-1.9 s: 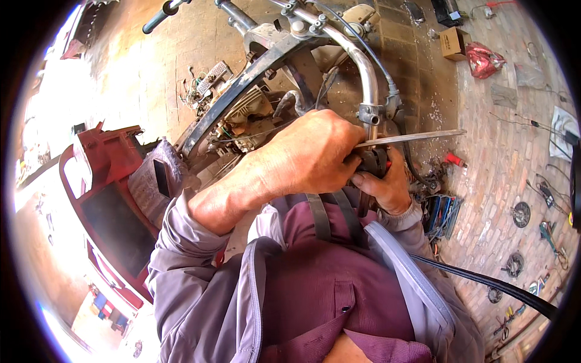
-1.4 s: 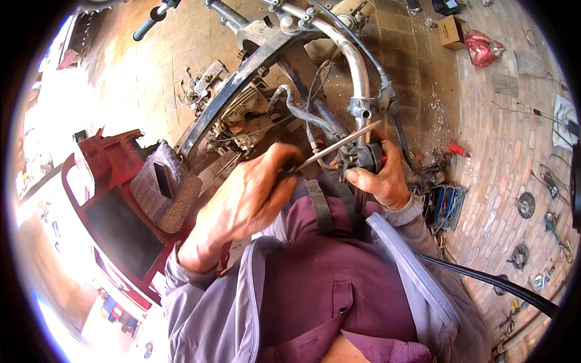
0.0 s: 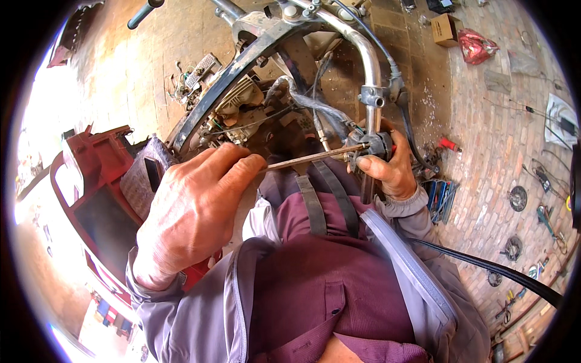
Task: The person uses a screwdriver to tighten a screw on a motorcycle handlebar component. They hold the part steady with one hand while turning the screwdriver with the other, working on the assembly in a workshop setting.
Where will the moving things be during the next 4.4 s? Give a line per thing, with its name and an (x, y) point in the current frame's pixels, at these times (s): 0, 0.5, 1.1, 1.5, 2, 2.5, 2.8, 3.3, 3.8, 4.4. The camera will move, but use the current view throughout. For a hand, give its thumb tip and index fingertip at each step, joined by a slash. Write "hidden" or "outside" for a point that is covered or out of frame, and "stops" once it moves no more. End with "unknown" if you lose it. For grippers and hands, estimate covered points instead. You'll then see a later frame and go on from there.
red-handled screwdriver: (274, 167) (273, 163) (282, 170) (289, 162) (302, 161) (309, 159) (317, 162) (341, 147) (359, 154) (367, 149)
left hand: (239, 190)/(256, 162) (247, 181)/(259, 160) (266, 184)/(270, 169) (266, 179)/(274, 165) (281, 173)/(285, 161) (301, 173)/(298, 159) (296, 174)/(300, 161) (341, 149)/(352, 134) (338, 148)/(359, 138) (340, 147)/(352, 135)
right hand: (358, 164)/(370, 127) (356, 166)/(362, 129) (357, 165)/(362, 129) (358, 164)/(361, 128) (353, 171)/(355, 143) (355, 168)/(367, 126) (350, 172)/(353, 138) (353, 164)/(358, 127) stops

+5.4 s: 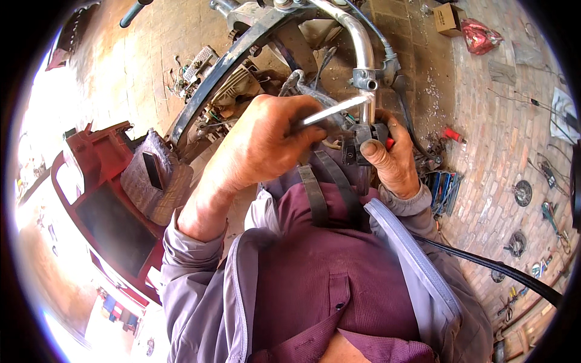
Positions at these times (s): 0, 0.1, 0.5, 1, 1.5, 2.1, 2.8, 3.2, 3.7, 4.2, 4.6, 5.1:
red-handled screwdriver: (309, 121) (300, 117) (288, 130) (305, 144) (287, 143) (271, 143) (192, 177) (156, 210) (149, 192) (146, 193) (247, 183) (278, 204)
black switch housing half with red button: (382, 137) (381, 136) (381, 137) (386, 141) (386, 144) (391, 142) (401, 126) (400, 128) (399, 130) (398, 132) (394, 138) (393, 136)
gray switch housing half with cables: (360, 145) (358, 145) (359, 144) (365, 145) (364, 147) (370, 146) (386, 134) (405, 125) (415, 125) (380, 133) (372, 139) (373, 141)
long thin screw: (334, 138) (335, 136) (338, 133) (349, 143) (333, 142) hidden hidden hidden hidden hidden hidden hidden
left hand: (319, 136)/(318, 124) (315, 138)/(315, 131) (321, 135)/(320, 134) (330, 149)/(328, 144) (313, 149)/(316, 140) (289, 154)/(298, 159) (204, 163)/(202, 159) (157, 195)/(156, 196) (152, 181)/(152, 188) (152, 190)/(164, 189) (257, 197)/(262, 188) (263, 232)/(282, 194)
right hand: (362, 147)/(362, 119) (364, 152)/(362, 119) (368, 156)/(363, 114) (368, 169)/(366, 114) (364, 174)/(365, 117) (391, 171)/(361, 111) (400, 156)/(374, 115) (413, 142)/(397, 103) (421, 147)/(409, 105) (391, 155)/(374, 108) (386, 157)/(372, 109) (387, 151)/(367, 108)

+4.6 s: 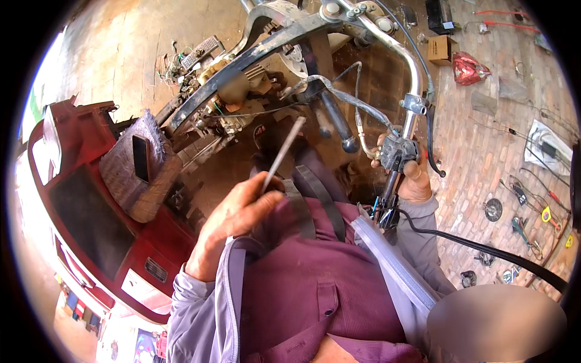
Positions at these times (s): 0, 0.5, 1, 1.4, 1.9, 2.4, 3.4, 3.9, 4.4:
red-handled screwdriver: (268, 180) (314, 202) (293, 193) (290, 186) (318, 175) (331, 170) (334, 170) (331, 172) (328, 177)
left hand: (281, 195)/(280, 186) (295, 230)/(318, 192) (255, 228)/(283, 189) (246, 218)/(279, 186) (270, 198)/(301, 172) (282, 196)/(310, 170) (285, 195)/(314, 167) (284, 197)/(312, 172) (278, 208)/(307, 179)
right hand: (410, 168)/(394, 126) (410, 162)/(391, 124) (411, 162)/(392, 125) (410, 162)/(391, 125) (411, 165)/(386, 127) stops

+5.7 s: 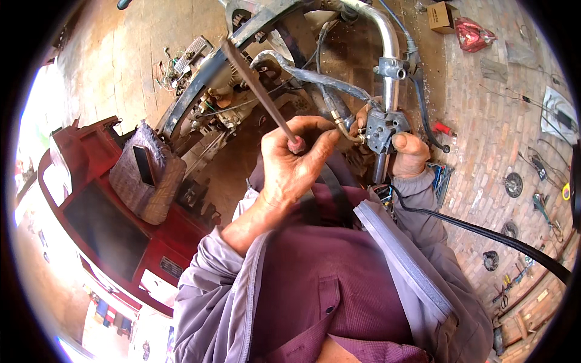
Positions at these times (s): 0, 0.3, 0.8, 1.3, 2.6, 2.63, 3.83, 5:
red-handled screwdriver: (283, 127) (313, 109) (314, 101) (310, 105) (327, 110) (327, 110) (318, 111) (317, 104)
gray switch housing half with cables: (381, 131) (380, 129) (383, 131) (385, 129) (377, 131) (377, 131) (372, 132) (368, 135)
left hand: (335, 136)/(330, 131) (364, 127)/(344, 117) (350, 131)/(343, 121) (347, 130)/(338, 119) (359, 136)/(357, 131) (359, 136)/(358, 131) (352, 134)/(350, 135) (350, 125)/(351, 123)
right hand: (398, 140)/(369, 100) (399, 137)/(369, 103) (394, 140)/(366, 103) (394, 144)/(368, 100) (402, 144)/(372, 102) (402, 144)/(372, 102) (402, 147)/(372, 104) (410, 142)/(376, 105)

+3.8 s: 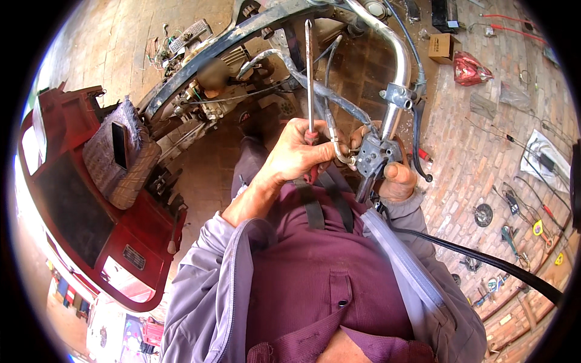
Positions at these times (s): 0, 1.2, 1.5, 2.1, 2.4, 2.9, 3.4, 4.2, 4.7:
red-handled screwdriver: (311, 121) (312, 113) (267, 111) (301, 122) (302, 121) (264, 122) (290, 136) (392, 173) (391, 160)
black switch housing half with red button: (394, 153) (397, 153) (393, 155) (389, 155) (389, 160) (390, 158) (388, 156) (381, 145) (383, 145)
long thin screw: hidden hidden (301, 134) (339, 143) (331, 147) (316, 156) (358, 183) (397, 156) hidden
left hand: (341, 150)/(339, 150) (342, 141)/(342, 139) (298, 116)/(303, 112) (333, 138)/(333, 131) (332, 138)/(334, 130) (312, 141)/(310, 127) (351, 181)/(342, 169) (379, 172)/(389, 157) (380, 159)/(385, 150)
right hand: (390, 171)/(366, 123) (398, 167)/(369, 125) (395, 175)/(367, 129) (382, 164)/(377, 128) (402, 162)/(379, 134) (420, 155)/(380, 131) (422, 155)/(379, 131) (408, 142)/(361, 125) (410, 152)/(359, 125)

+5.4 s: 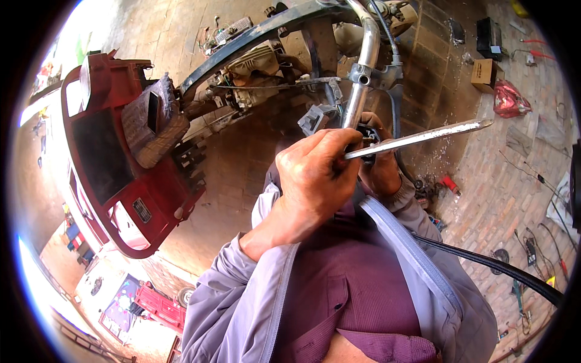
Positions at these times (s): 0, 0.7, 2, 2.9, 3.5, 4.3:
red-handled screwdriver: (363, 152) (365, 155) (363, 141) (208, 138) (214, 139) (177, 143)
black switch housing half with red button: (368, 137) (367, 141) (367, 151) (366, 142) (371, 142) (338, 55)
long thin screw: hidden hidden hidden (256, 123) (257, 129) (207, 140)
left hand: (351, 152)/(356, 135) (349, 158)/(357, 139) (358, 145)/(358, 131) (240, 127)/(241, 125) (241, 132)/(242, 131) (196, 144)/(198, 143)
right hand: (396, 149)/(352, 117) (375, 143)/(348, 125) (396, 141)/(351, 125) (395, 129)/(353, 117) (401, 124)/(358, 117) (365, 44)/(335, 36)

